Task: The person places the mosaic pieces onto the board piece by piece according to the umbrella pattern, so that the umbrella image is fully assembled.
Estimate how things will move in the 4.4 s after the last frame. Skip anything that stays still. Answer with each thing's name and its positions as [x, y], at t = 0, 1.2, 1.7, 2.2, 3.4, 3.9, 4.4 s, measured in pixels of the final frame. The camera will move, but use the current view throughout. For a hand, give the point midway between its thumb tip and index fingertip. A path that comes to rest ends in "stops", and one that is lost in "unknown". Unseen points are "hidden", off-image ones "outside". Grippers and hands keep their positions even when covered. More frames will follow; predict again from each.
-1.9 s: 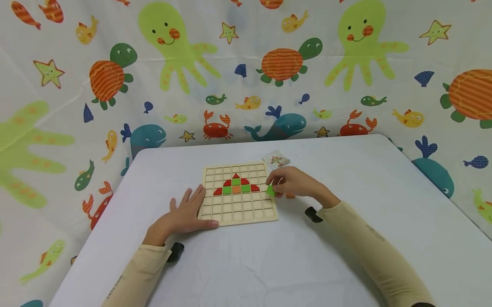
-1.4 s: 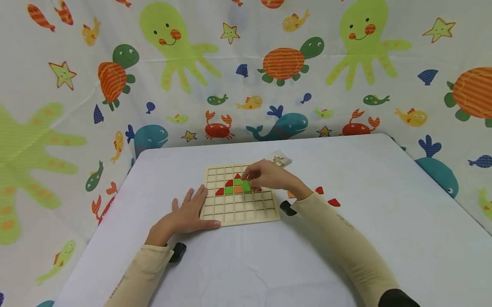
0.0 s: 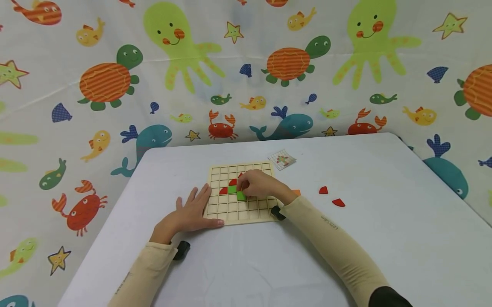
orange square mosaic tile: [297, 193] [297, 193] [297, 193] [297, 193] hidden [291, 191] [270, 193]
right hand: [237, 194] [234, 190] [250, 178] [277, 184] [293, 195] [287, 190] [264, 190]

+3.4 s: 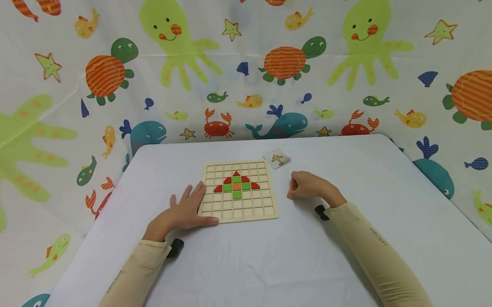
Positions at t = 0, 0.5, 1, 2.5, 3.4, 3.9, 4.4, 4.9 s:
orange square mosaic tile: hidden [287, 189] [265, 190] [237, 203] stops
right hand: [288, 193] [282, 188] [260, 188] [232, 201] [247, 184] [290, 177] [309, 188] [311, 190]

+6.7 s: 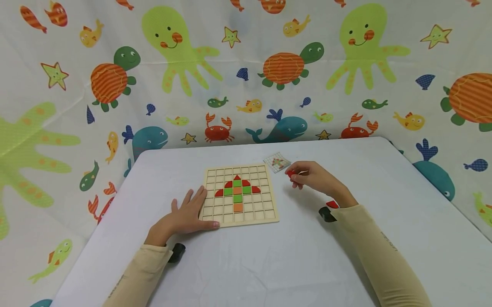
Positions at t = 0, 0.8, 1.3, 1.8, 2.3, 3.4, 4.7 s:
red quarter-circle mosaic tile: [291, 174] [252, 185] [234, 205] [237, 215] stops
right hand: [284, 176] [247, 184] [231, 203] [233, 214] [234, 218] [234, 218] [293, 186]

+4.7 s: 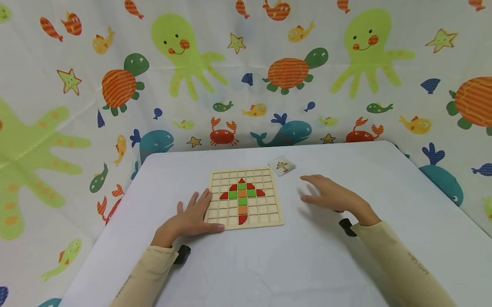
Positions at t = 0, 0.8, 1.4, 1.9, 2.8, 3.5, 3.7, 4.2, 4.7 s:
red quarter-circle mosaic tile: [339, 211] [339, 211] [340, 207] [333, 200] [330, 195] [319, 189] [315, 188] [295, 187] [258, 182]
right hand: [297, 189] [326, 203] [332, 200] [335, 199] [329, 200] [318, 195] [313, 192] [292, 186] [254, 182]

